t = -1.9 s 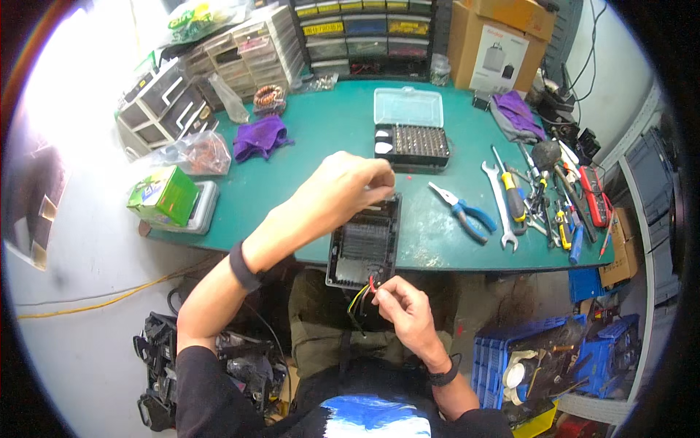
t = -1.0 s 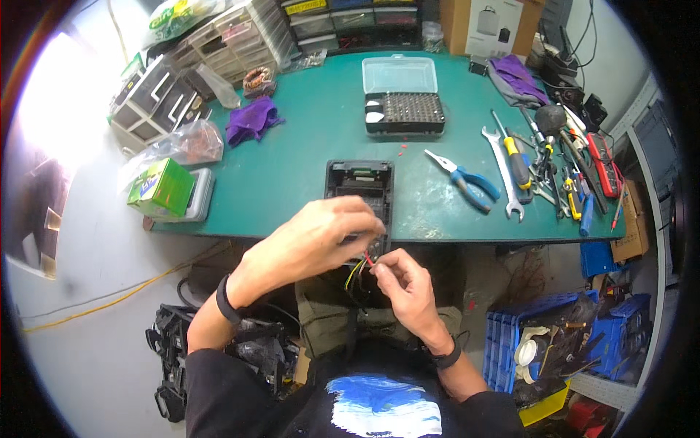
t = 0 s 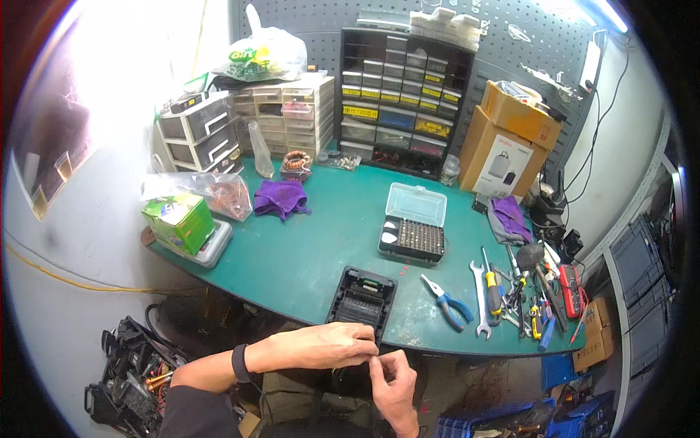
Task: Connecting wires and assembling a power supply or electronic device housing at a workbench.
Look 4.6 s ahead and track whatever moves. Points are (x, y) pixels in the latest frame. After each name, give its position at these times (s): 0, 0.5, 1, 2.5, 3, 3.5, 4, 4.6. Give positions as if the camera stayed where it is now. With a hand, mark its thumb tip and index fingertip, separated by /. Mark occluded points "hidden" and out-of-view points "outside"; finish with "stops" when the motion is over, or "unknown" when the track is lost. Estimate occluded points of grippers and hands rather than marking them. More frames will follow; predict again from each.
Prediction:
right hand: (370, 360)/(379, 364) (370, 356)/(373, 355) (370, 359)/(366, 360) (361, 368)/(363, 363) (362, 367)/(363, 358) (364, 366)/(363, 359) (367, 363)/(366, 354) (370, 361)/(368, 353)

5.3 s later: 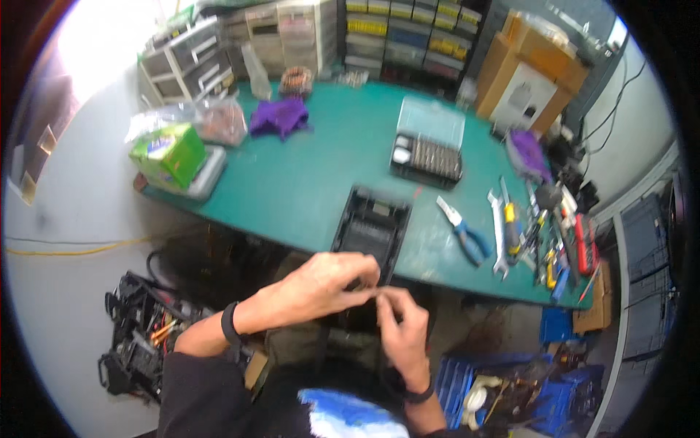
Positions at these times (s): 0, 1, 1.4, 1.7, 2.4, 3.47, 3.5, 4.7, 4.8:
left hand: (371, 293)/(371, 279) (367, 298)/(376, 296) (365, 292)/(377, 298) (365, 295)/(376, 299) (365, 312)/(367, 298) (364, 310)/(367, 297) (364, 310)/(368, 297) (356, 305)/(361, 289) (358, 301)/(361, 286)
right hand: (379, 300)/(380, 293) (367, 318)/(368, 312) (370, 316)/(372, 309) (374, 316)/(375, 311) (376, 320)/(373, 310) (378, 303)/(379, 294) (378, 303)/(379, 294) (372, 298)/(378, 295) (371, 298)/(378, 295)

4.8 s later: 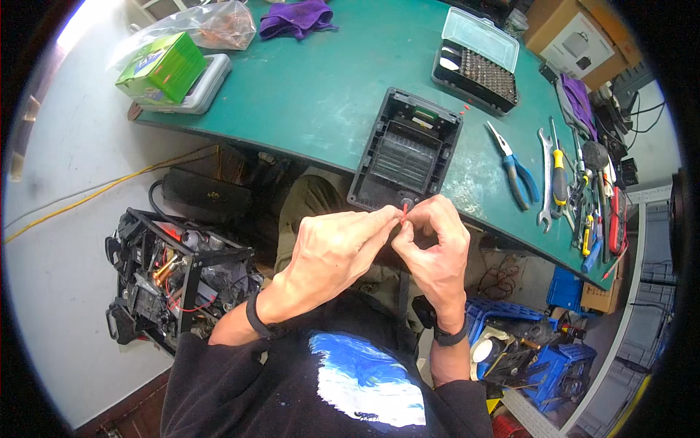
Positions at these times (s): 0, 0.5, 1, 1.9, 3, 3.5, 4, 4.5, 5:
black plastic device housing: (406, 153) (406, 153) (406, 153) (406, 153) (406, 153) (404, 155) (405, 159) (403, 174) (407, 177)
red, yellow and black wire bundle: (405, 211) (404, 208) (405, 209) (383, 211) (385, 214) (378, 212) (377, 213) (376, 229) (381, 243)
left hand: (388, 230)/(394, 212) (386, 221)/(393, 207) (392, 224)/(395, 209) (380, 217)/(379, 203) (369, 238)/(371, 220) (376, 216)/(380, 192) (381, 217)/(386, 199) (380, 234)/(384, 217) (386, 243)/(383, 230)
right hand: (404, 227)/(413, 224) (401, 221)/(410, 224) (401, 225)/(412, 222) (475, 157)/(479, 155) (395, 245)/(392, 235) (399, 229)/(397, 216) (394, 229)/(397, 220) (388, 252)/(405, 243) (395, 257)/(409, 238)

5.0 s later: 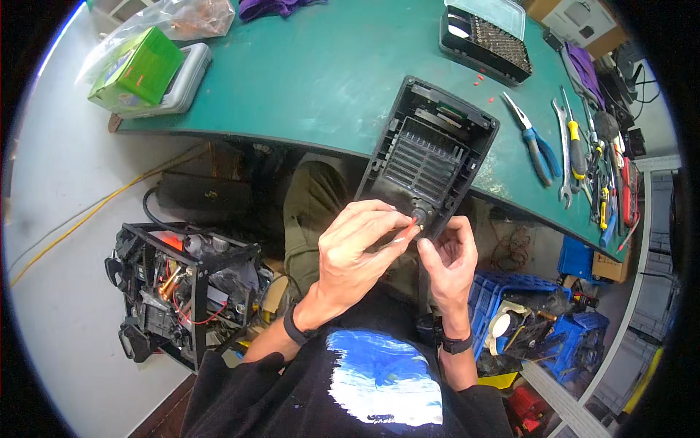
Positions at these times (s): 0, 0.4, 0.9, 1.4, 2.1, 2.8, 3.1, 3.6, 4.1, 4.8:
black plastic device housing: (429, 159) (423, 161) (425, 157) (417, 138) (368, 109) (334, 107) (329, 109) (328, 108) (328, 109) (369, 106)
red, yellow and black wire bundle: (402, 233) (399, 236) (398, 223) (368, 204) hidden hidden hidden hidden hidden hidden
left hand: (407, 232)/(404, 219) (406, 234)/(404, 220) (417, 222)/(418, 195) (397, 199)/(380, 168) (328, 162)/(299, 136) (295, 151)/(271, 138) (284, 150)/(266, 143) (290, 156)/(267, 139) (288, 158)/(266, 141) (364, 175)/(328, 155)
right hand: (416, 245)/(430, 224) (416, 247)/(431, 227) (410, 251)/(431, 222) (387, 236)/(423, 208) (334, 207)/(400, 156) (315, 201)/(362, 137) (311, 199)/(351, 134) (310, 198)/(349, 132) (314, 199)/(346, 138) (367, 209)/(399, 153)

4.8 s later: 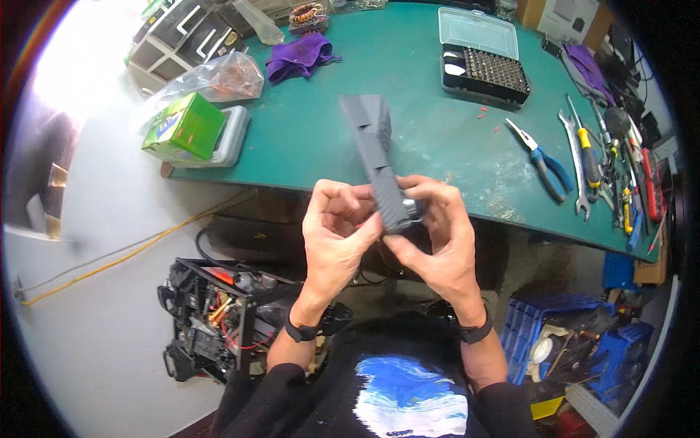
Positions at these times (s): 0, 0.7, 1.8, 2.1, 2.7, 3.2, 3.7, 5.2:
black plastic device housing: (375, 159) (413, 165) (413, 167) (415, 168) (416, 168) (416, 168) (417, 168) (367, 152)
left hand: (381, 216)/(350, 201) (435, 225)/(432, 207) (433, 226)/(428, 204) (433, 227)/(427, 203) (434, 226)/(428, 203) (434, 226)/(429, 205) (434, 226)/(431, 204) (352, 201)/(353, 185)
right hand: (386, 243)/(406, 195) (440, 244)/(453, 201) (437, 242)/(454, 202) (440, 243)/(457, 201) (441, 240)/(456, 202) (441, 239)/(456, 201) (440, 240)/(457, 201) (380, 232)/(388, 192)

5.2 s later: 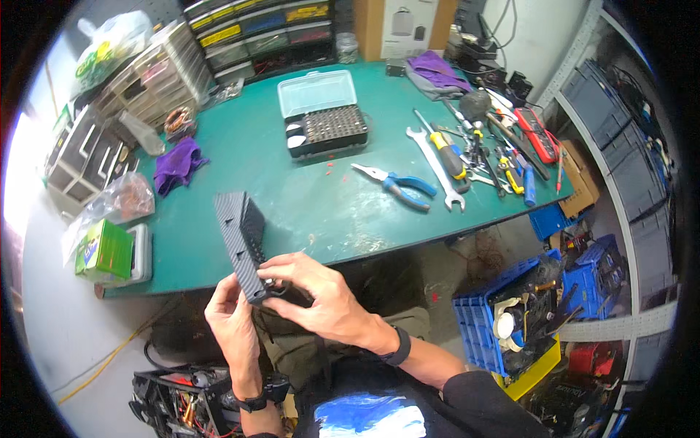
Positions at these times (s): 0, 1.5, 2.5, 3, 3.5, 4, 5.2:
black plastic device housing: (242, 243) (268, 237) (271, 238) (269, 234) (270, 228) (273, 226) (279, 224)
left hand: (247, 286)/(244, 272) (264, 290)/(247, 267) (270, 291)/(256, 273) (262, 284)/(244, 265) (263, 278)/(250, 260) (269, 274)/(253, 255) (281, 275)/(269, 255)
right hand: (271, 305)/(262, 272) (327, 291)/(321, 266) (520, 203)/(522, 194) (525, 191)/(527, 183) (526, 191)/(525, 184) (524, 186)/(523, 180) (521, 180)/(521, 174)

